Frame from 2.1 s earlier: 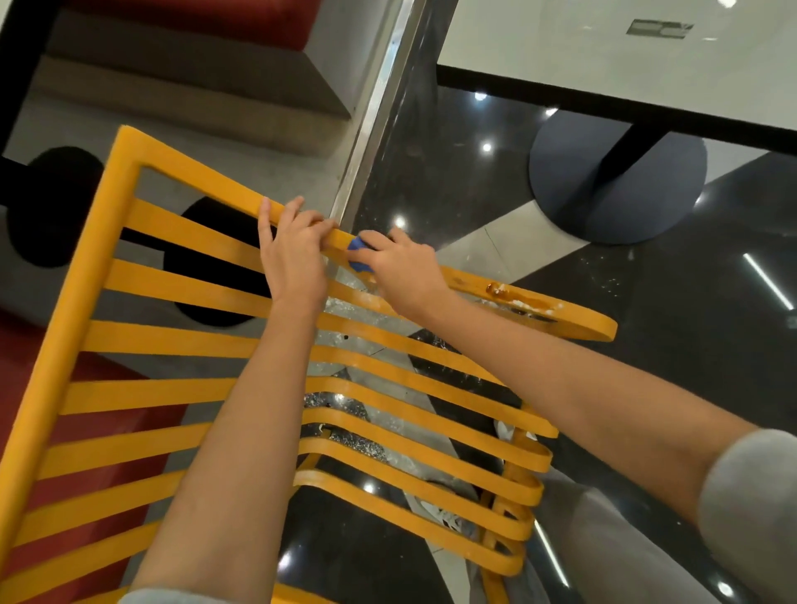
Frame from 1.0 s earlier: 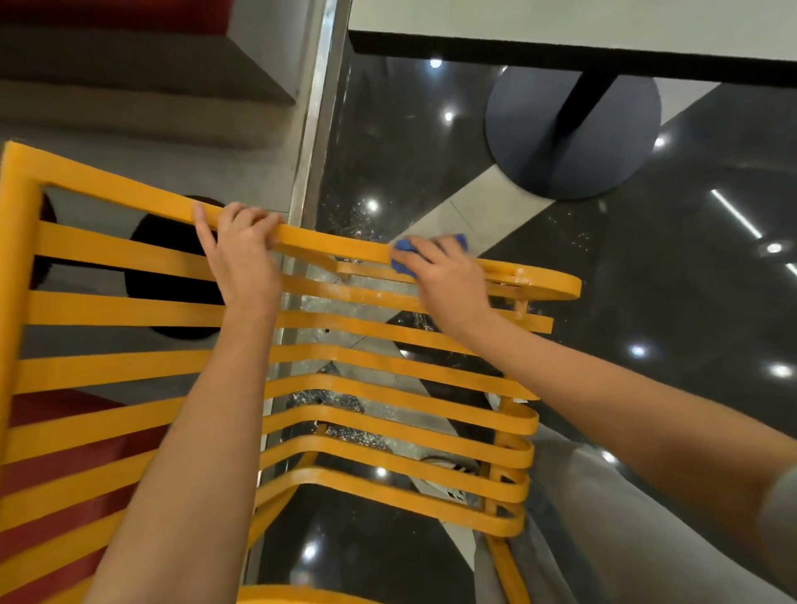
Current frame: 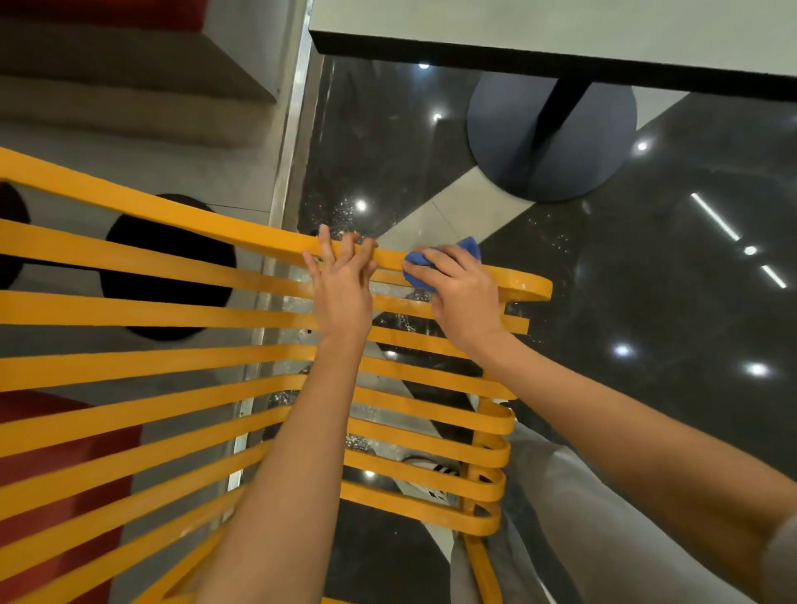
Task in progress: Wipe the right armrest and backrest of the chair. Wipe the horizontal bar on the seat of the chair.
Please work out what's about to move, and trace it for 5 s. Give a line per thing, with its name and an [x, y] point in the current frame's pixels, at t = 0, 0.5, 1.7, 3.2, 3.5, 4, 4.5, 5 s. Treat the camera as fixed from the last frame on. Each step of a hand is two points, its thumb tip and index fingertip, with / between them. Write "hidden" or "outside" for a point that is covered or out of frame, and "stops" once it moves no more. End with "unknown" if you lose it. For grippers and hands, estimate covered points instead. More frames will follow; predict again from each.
blue cleaning cloth: [438, 264] [499, 273] [529, 318] [539, 366] [493, 443] outside outside outside
left hand: [368, 257]/[370, 240] [370, 258]/[373, 241] [368, 263]/[373, 245] [441, 367]/[457, 331] [474, 493]/[430, 429] outside outside outside
right hand: [429, 280]/[413, 262] [503, 286]/[484, 261] [552, 300]/[566, 284] [561, 330]/[540, 327] [502, 450]/[472, 412] outside/[329, 593] outside outside

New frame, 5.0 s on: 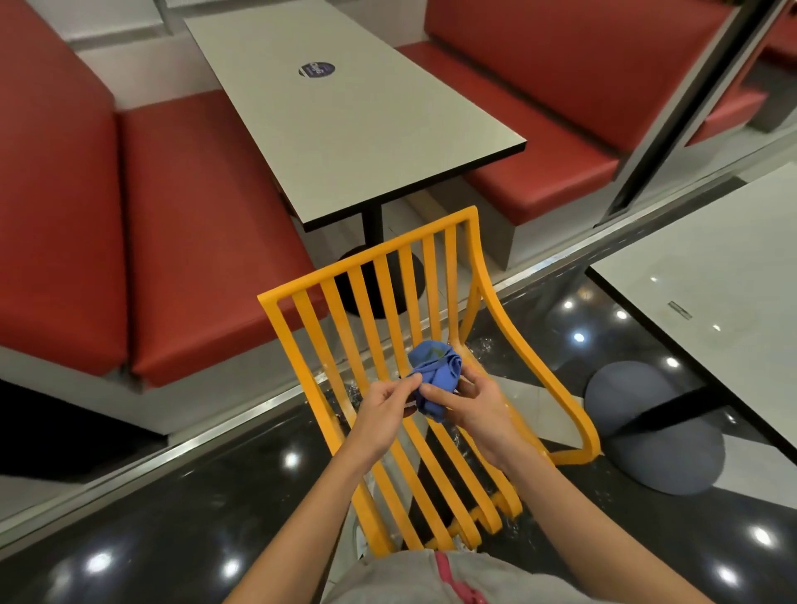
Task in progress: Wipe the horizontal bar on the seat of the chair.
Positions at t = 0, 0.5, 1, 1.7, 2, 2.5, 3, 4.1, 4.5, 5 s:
blue cleaning cloth: [435, 375] [427, 372] [407, 386] [427, 375] [417, 349] [440, 336] [430, 358] [437, 342] [502, 367] [562, 409]
left hand: [418, 375]/[440, 393] [369, 332]/[382, 342] [414, 311]/[428, 323] [383, 296]/[401, 307] [357, 253]/[380, 272] [421, 319]/[434, 308] [409, 339]/[397, 348] [445, 322]/[423, 299] [517, 394]/[512, 367] [547, 390]/[551, 388]
right hand: [422, 390]/[431, 363] [489, 365]/[477, 359] [448, 387]/[439, 330] [458, 374]/[447, 354] [464, 332]/[432, 301] [501, 249]/[457, 262] [431, 354]/[453, 362] [489, 295]/[467, 308] [509, 356]/[509, 348] [577, 390]/[575, 389]

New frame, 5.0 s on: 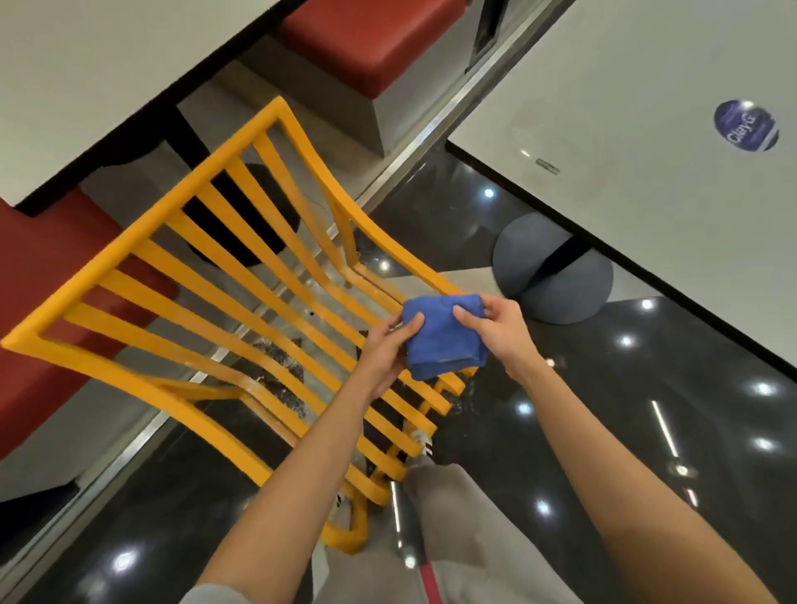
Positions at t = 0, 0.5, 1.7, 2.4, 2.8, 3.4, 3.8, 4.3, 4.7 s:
blue cleaning cloth: [443, 334] [512, 338] [463, 298] [487, 307] [464, 298] [466, 298] [398, 247] stops
left hand: [423, 318]/[430, 311] [474, 302]/[469, 283] [433, 284]/[443, 265] [433, 285]/[443, 268] [434, 287]/[443, 268] [336, 200]/[332, 181] [330, 191]/[337, 181] stops
right hand: [453, 309]/[451, 307] [515, 324]/[511, 324] [464, 295]/[470, 289] [486, 298]/[489, 297] [458, 297]/[470, 289] [460, 290]/[467, 302] [395, 243]/[401, 251] [398, 246]/[405, 255] [393, 249]/[401, 241]

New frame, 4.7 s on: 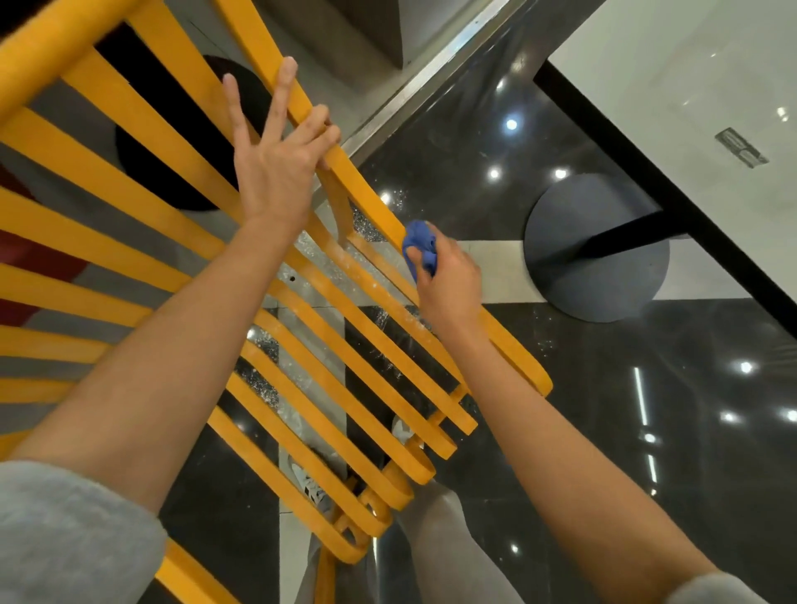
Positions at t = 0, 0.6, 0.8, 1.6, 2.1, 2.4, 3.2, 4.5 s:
blue cleaning cloth: [421, 249] [398, 211] [401, 234] [346, 168] [355, 176] [355, 172] [326, 135] outside
left hand: [307, 130]/[322, 128] [439, 245]/[436, 201] [393, 258]/[419, 225] [354, 189]/[361, 158] [373, 198]/[368, 184] [365, 191]/[368, 175] [334, 167]/[337, 155] outside
right hand: [411, 246]/[425, 231] [409, 266]/[445, 219] [431, 288]/[437, 265] [444, 322]/[442, 267] [430, 312]/[436, 264] [446, 325]/[441, 263] [445, 326]/[437, 264] [444, 321]/[434, 265]

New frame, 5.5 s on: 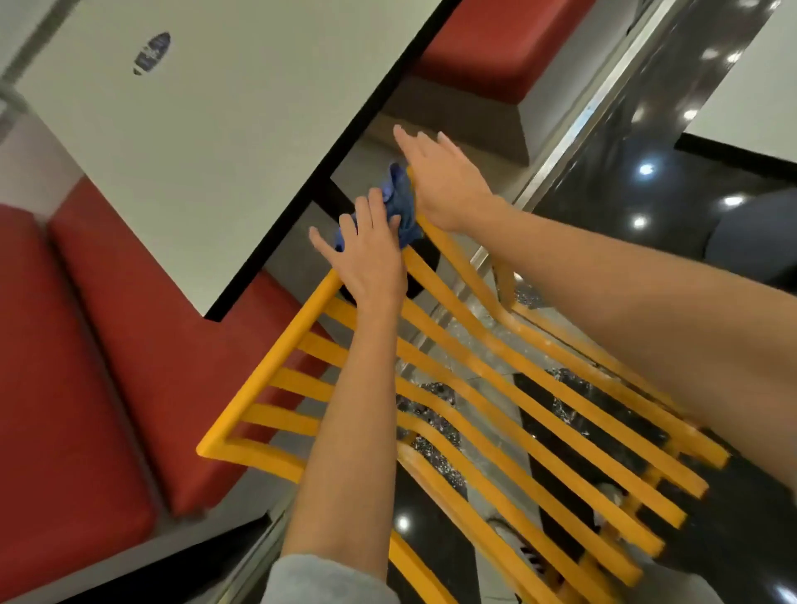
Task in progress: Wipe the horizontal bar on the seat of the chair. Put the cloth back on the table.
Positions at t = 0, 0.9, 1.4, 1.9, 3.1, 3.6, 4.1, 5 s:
blue cleaning cloth: [389, 212] [296, 332] [245, 391] [271, 388] [553, 558] outside outside outside
left hand: [384, 216]/[366, 201] [296, 340]/[283, 319] [266, 398]/[244, 374] [248, 397]/[235, 372] [504, 554]/[524, 525] [766, 368]/[764, 345] outside outside
right hand: [426, 177]/[406, 123] [387, 268]/[339, 236] [376, 278]/[339, 232] [322, 403]/[320, 379] [592, 508]/[583, 496] outside outside outside

